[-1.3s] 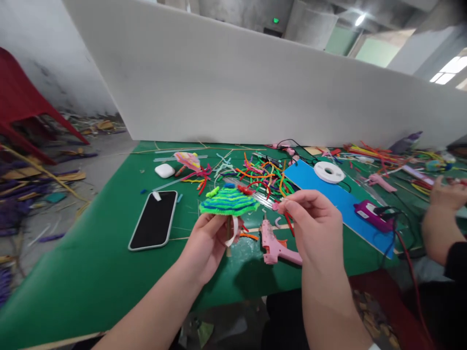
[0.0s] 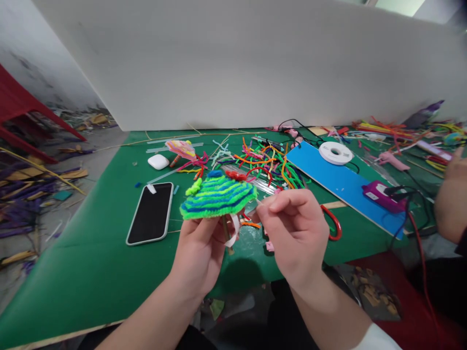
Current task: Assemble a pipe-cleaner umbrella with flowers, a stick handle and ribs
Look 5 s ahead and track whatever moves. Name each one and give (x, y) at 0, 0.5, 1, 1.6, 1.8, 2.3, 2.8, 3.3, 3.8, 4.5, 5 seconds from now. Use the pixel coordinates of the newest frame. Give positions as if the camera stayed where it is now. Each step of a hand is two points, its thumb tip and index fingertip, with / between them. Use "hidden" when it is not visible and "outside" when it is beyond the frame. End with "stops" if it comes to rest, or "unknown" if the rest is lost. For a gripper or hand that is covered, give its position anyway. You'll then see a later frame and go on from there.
left hand: (230, 205)/(227, 211) (225, 204)/(224, 208) (222, 204)/(225, 208) (223, 208)/(229, 216) (221, 210)/(229, 217) (222, 211)/(229, 217) (225, 211)/(229, 210) (228, 213)/(226, 213) (225, 201)/(221, 208) (228, 204)/(226, 215) (224, 204)/(227, 219)
right hand: (262, 209)/(272, 212) (252, 209)/(264, 203) (252, 208)/(254, 202) (254, 206)/(255, 205) (255, 206)/(256, 206) (256, 204)/(259, 202) (258, 207)/(258, 202) (259, 206)/(258, 202) (257, 208)/(251, 203) (253, 205)/(252, 220) (253, 206)/(252, 215)

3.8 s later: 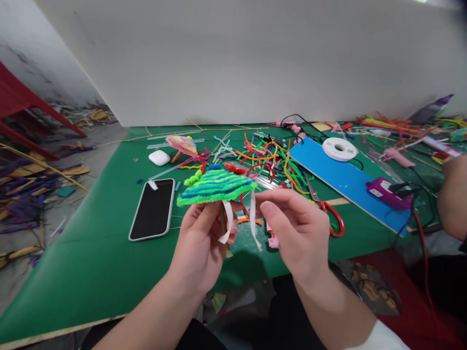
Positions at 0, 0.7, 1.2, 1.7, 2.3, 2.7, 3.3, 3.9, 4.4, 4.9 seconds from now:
green and blue pipe-cleaner umbrella: (216, 186) (220, 188) (221, 190) (222, 193) (223, 196) (223, 193) (223, 195) (218, 187) (220, 190) (224, 186)
short white ribbon strip: (254, 220) (246, 225) hidden hidden hidden hidden hidden (256, 215) (249, 222) (253, 204)
left hand: (228, 197)/(224, 204) (232, 200)/(229, 211) (227, 200)/(230, 216) (229, 203)/(231, 216) (229, 204)/(237, 211) (230, 204)/(231, 212) stops
right hand: (261, 205)/(255, 199) (257, 202)/(256, 216) (257, 202)/(256, 211) (261, 204)/(258, 211) (263, 204)/(260, 208) (263, 202)/(267, 193) (265, 204)/(261, 194) (261, 204)/(266, 197) (257, 204)/(266, 200) (263, 204)/(264, 197)

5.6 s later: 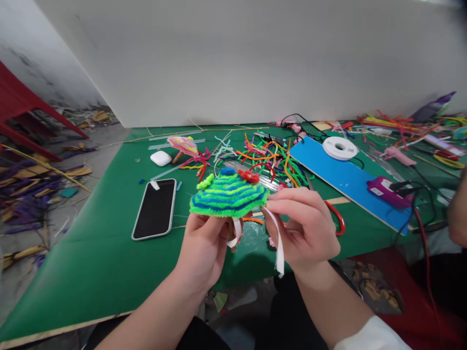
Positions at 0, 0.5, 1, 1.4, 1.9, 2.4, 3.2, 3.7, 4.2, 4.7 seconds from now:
green and blue pipe-cleaner umbrella: (228, 194) (225, 198) (223, 192) (216, 185) (197, 174) (200, 176) (215, 186) (193, 190) stops
short white ribbon strip: (279, 241) (283, 243) (263, 225) (250, 209) (230, 189) hidden hidden hidden hidden hidden
long white ribbon strip: hidden hidden hidden hidden hidden hidden (186, 177) (186, 177) (186, 177) (203, 176)
left hand: (236, 204)/(237, 212) (234, 209)/(234, 216) (233, 202)/(233, 209) (228, 198)/(225, 206) (204, 182)/(204, 182) (211, 182)/(207, 180) (185, 220)/(195, 219) (185, 228)/(194, 229) (186, 227)/(195, 228) (184, 218)/(193, 216)
right hand: (265, 210)/(268, 207) (266, 209)/(268, 205) (265, 205)/(264, 200) (250, 212)/(249, 213) (230, 210)/(230, 212) (212, 214)/(213, 219) (203, 224)/(202, 229) (196, 222)/(195, 230) (202, 219)/(204, 228) (222, 184)/(225, 182)

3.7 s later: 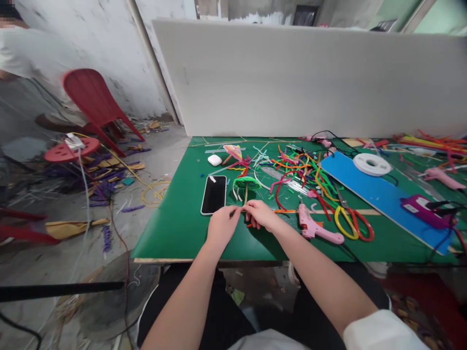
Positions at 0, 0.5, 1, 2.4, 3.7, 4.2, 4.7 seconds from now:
long white ribbon strip: (255, 173) (255, 173) (260, 172) (254, 235) (242, 223) (243, 225) (258, 222)
left hand: (241, 209)/(244, 212) (241, 208)/(244, 211) (243, 200)/(246, 201) (250, 213)/(247, 212) (235, 200)/(231, 195) (233, 204)/(233, 196) (246, 215)/(241, 202)
right hand: (244, 208)/(244, 213) (249, 205)/(249, 213) (263, 182)/(264, 182) (335, 211)/(346, 218) unknown

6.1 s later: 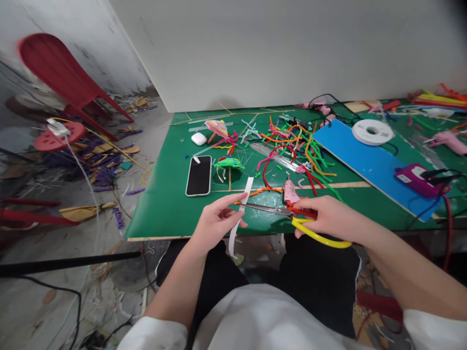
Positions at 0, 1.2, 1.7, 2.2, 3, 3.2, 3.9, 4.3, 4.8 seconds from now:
red and yellow scissors: (293, 216) (367, 226) (339, 204) (316, 200) (289, 212) (290, 212) (287, 214) (296, 217) (325, 220)
long white ribbon strip: (239, 214) (262, 159) (278, 157) (253, 167) (265, 212) (265, 211) (264, 211) (263, 204) (268, 203)
short white ribbon piece: hidden hidden hidden (282, 181) (265, 195) (264, 193) (261, 194) (260, 191) (270, 185)
left hand: (244, 213)/(246, 195) (267, 152)/(268, 136) (282, 162)/(279, 138) (257, 179)/(254, 170) (265, 204)/(262, 200) (264, 204)/(261, 200) (265, 205)/(262, 200) (267, 208)/(262, 195) (270, 214)/(276, 196)
right hand: (294, 231)/(292, 219) (357, 240)/(352, 228) (311, 214)/(319, 202) (286, 199)/(299, 200) (265, 213)/(278, 213) (266, 214)/(279, 214) (265, 215)/(277, 215) (276, 219)/(286, 218) (326, 241)/(327, 220)

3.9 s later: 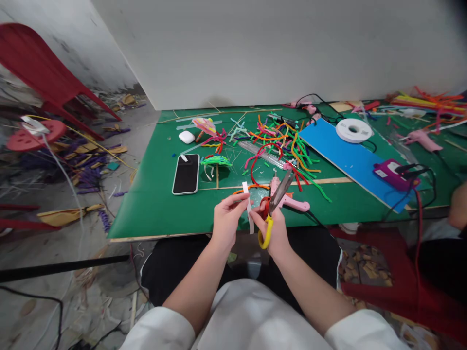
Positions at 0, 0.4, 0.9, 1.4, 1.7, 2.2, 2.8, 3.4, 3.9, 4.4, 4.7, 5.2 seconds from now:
red and yellow scissors: (271, 209) (279, 212) (306, 213) (303, 213) (303, 214) (303, 214) (302, 214) (341, 216) (336, 222) (290, 233) (265, 239) (265, 238)
long white ribbon strip: (249, 207) (247, 200) (249, 198) (255, 200) (255, 200) (256, 201) (256, 201) (255, 163) (255, 145) hidden hidden hidden
short white ribbon piece: (246, 191) (244, 187) (250, 180) (258, 184) (257, 183) (259, 183) (258, 184) (253, 144) (243, 162) (231, 182) (232, 191) (236, 190)
left hand: (249, 201)/(247, 196) (250, 203)/(246, 191) (251, 209)/(256, 190) (255, 215)/(263, 196) (254, 215)/(263, 195) (254, 217)/(265, 197) (254, 216)/(262, 196) (259, 158)/(256, 145) (257, 149)/(260, 147) (235, 190)/(225, 186) (235, 197)/(227, 194) (240, 198)/(232, 193)
right hand: (249, 211)/(261, 210) (260, 214)/(270, 213) (306, 233)/(308, 213) (298, 232)/(308, 215) (299, 235)/(303, 212) (297, 233)/(304, 212) (298, 232)/(313, 220) (327, 224)/(336, 224) (320, 225)/(330, 226) unknown

